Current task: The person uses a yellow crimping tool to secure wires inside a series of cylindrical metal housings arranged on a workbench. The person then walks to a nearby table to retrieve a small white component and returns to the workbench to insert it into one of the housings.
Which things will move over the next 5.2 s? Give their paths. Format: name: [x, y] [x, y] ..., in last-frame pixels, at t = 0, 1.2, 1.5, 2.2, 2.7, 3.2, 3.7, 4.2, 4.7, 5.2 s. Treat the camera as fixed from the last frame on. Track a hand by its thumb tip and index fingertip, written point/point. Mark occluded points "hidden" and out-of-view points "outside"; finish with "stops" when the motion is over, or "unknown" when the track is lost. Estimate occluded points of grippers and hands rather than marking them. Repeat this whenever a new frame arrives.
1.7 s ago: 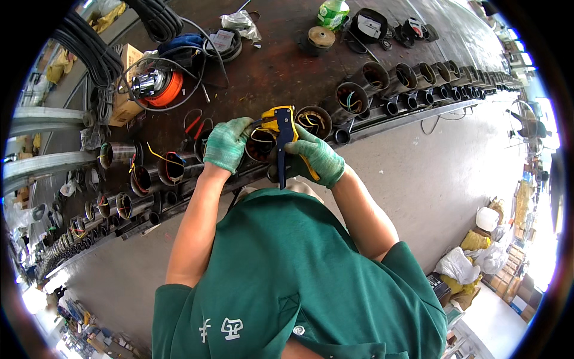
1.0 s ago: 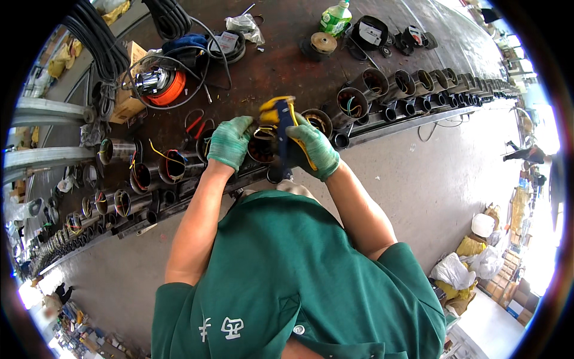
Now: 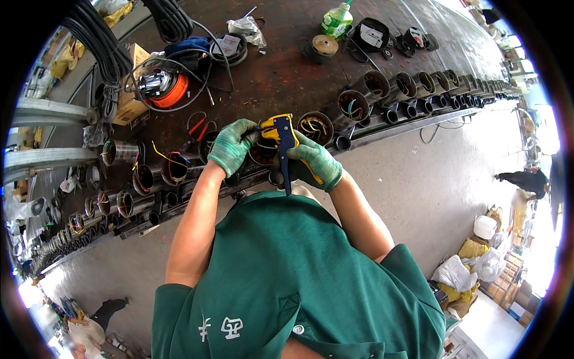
yellow and blue wire stripper: [284, 136] [307, 130] [306, 130] [288, 141] [311, 112] [361, 116] [370, 134] [364, 128] [340, 109] [329, 109]
yellow and white lead wires: [257, 131] [255, 143] [261, 147] [265, 135] [258, 127] hidden hidden hidden [255, 141] [255, 141]
yellow lead wires: [312, 127] [312, 127] [312, 127] [312, 127] [312, 127] [312, 127] [316, 120] [320, 115] [300, 104] [299, 110]
left hand: [257, 136]/[255, 128] [250, 140]/[257, 133] [253, 149]/[259, 137] [262, 141]/[262, 133] [260, 127]/[261, 122] [292, 136]/[297, 125] [308, 126]/[311, 123] [317, 114]/[318, 111] [296, 108]/[295, 109] [297, 111]/[295, 111]
right hand: [290, 152]/[277, 132] [301, 149]/[300, 128] [300, 150]/[298, 128] [291, 153]/[281, 141] [307, 128]/[300, 110] [357, 127]/[352, 109] [363, 145]/[360, 127] [355, 141]/[353, 123] [342, 126]/[330, 107] [335, 116]/[317, 110]

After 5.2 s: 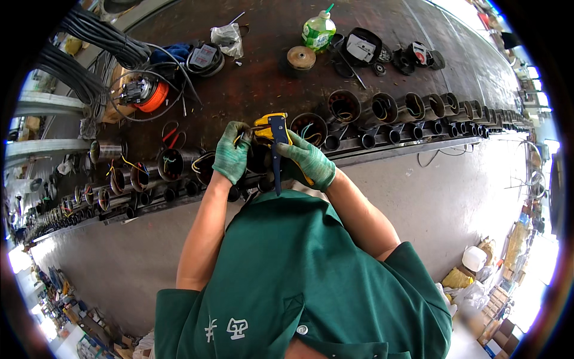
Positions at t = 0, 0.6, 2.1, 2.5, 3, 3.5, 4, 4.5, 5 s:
yellow and blue wire stripper: [278, 135] [295, 120] [285, 134] [282, 136] [299, 117] [267, 115] [287, 131] [282, 136] [284, 135]
yellow lead wires: [246, 134] [249, 128] [250, 141] [252, 137] [256, 136] [258, 134] [255, 130] [256, 134] [261, 134]
left hand: [251, 132]/[249, 132] [252, 131]/[251, 131] [258, 133]/[258, 133] [258, 135]/[260, 134] [260, 134]/[263, 126] [263, 137]/[262, 127] [256, 131]/[257, 131] [258, 134]/[258, 131] [262, 138]/[261, 133]
right hand: [279, 144]/[268, 134] [287, 136]/[285, 110] [285, 139]/[277, 129] [282, 141]/[278, 129] [279, 143]/[290, 110] [268, 139]/[270, 101] [283, 145]/[279, 131] [280, 146]/[275, 135] [282, 145]/[280, 138]

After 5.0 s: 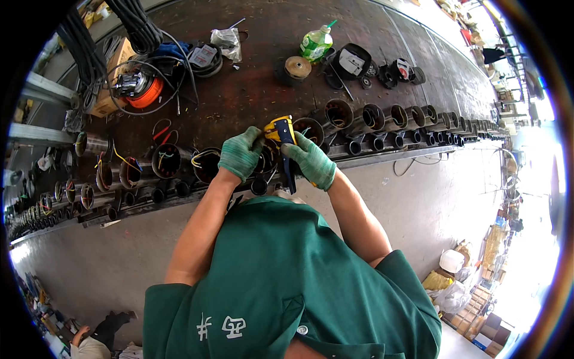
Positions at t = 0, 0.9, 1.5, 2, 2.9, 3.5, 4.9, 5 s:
yellow and blue wire stripper: [284, 136] [366, 130] [341, 151] [329, 155] [332, 162] [332, 160] [330, 153] [328, 153]
yellow lead wires: [262, 134] [262, 141] [263, 147] stops
green and yellow lead wires: [307, 133] [307, 133] [304, 143] [306, 148] [309, 151] [310, 153] [304, 146] [304, 146]
left hand: [261, 139]/[260, 134] [291, 134]/[290, 125] [295, 149]/[297, 143] [297, 153]/[300, 147] [302, 155]/[306, 148] [305, 156]/[307, 150] [301, 150]/[304, 146] [300, 150]/[304, 145]
right hand: [283, 145]/[279, 140] [361, 138]/[357, 125] [340, 168]/[334, 148] [334, 171]/[318, 153] [336, 176]/[323, 161] [332, 173]/[323, 163] [332, 166]/[321, 149] [330, 166]/[320, 149]

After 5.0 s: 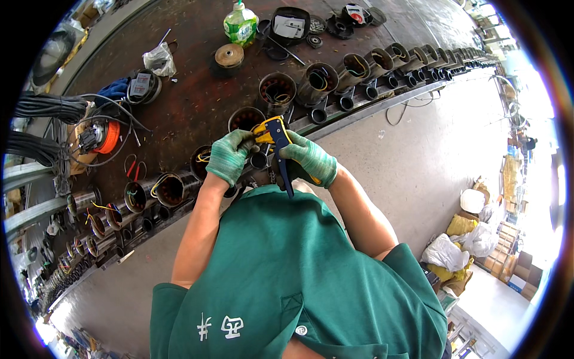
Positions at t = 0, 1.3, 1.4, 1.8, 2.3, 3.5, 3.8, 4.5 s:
yellow and blue wire stripper: [277, 136] [290, 147] [288, 149] [283, 155] [284, 157] [323, 136] [323, 130] [319, 129]
green and yellow lead wires: [251, 137] [261, 135] [260, 137] [259, 138] [256, 140] [258, 124] [252, 126] [260, 122]
left hand: [251, 142]/[254, 136] [257, 147]/[259, 138] [257, 148]/[259, 140] [255, 151]/[259, 141] [257, 152]/[259, 144] [259, 131]/[262, 119] [254, 127]/[260, 125] [263, 127]/[265, 121]
right hand: [280, 151]/[270, 135] [295, 165]/[281, 147] [293, 167]/[279, 151] [285, 172]/[275, 153] [288, 165]/[277, 157] [324, 147]/[313, 132] [325, 141]/[312, 127] [320, 141]/[309, 126]

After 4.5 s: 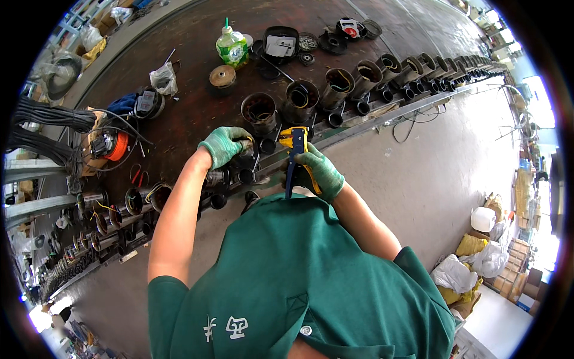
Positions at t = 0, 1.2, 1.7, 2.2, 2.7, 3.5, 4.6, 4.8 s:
yellow and blue wire stripper: [297, 145] [274, 120] [285, 145] [283, 123] [277, 130] [276, 137] stops
green and yellow lead wires: [245, 140] [251, 147] [258, 143] [257, 140] [254, 147] stops
right hand: [296, 158]/[289, 143] [262, 141]/[271, 113] [282, 157]/[275, 143] [274, 146]/[280, 119] [262, 146]/[266, 126] [258, 145]/[264, 132] [260, 149]/[261, 138] [260, 148]/[261, 138]

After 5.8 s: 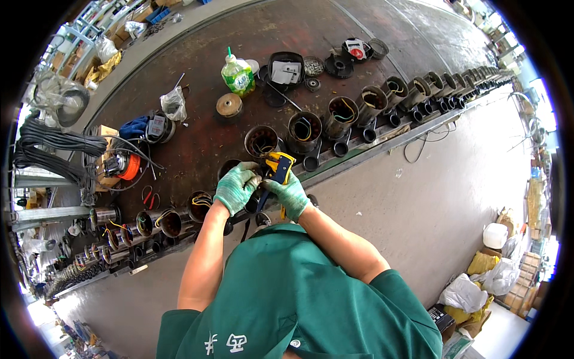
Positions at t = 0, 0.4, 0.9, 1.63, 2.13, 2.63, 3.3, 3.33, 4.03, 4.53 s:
yellow and blue wire stripper: [281, 169] [284, 165] [283, 165] [291, 159] [290, 158] [292, 157] [282, 99] [281, 101] [285, 112] [285, 112]
green and yellow lead wires: [259, 179] [258, 179] [257, 179] [267, 174] [264, 169] [262, 172] [258, 169] [258, 168] [254, 170] [255, 165]
left hand: [258, 179]/[257, 177] [255, 186]/[258, 177] [256, 183]/[257, 176] [265, 179]/[265, 172] [266, 176]/[267, 171] [258, 175]/[259, 171] [253, 173]/[255, 167] [254, 173]/[255, 167] [243, 177]/[252, 164] [255, 174]/[252, 165]
right hand: [265, 182]/[267, 166] [267, 180]/[269, 163] [268, 179]/[271, 165] [278, 173]/[278, 161] [278, 172]/[278, 160] [283, 171]/[282, 157] [299, 104]/[283, 91] [298, 105]/[281, 94] [276, 108]/[275, 103] [276, 113]/[278, 98]

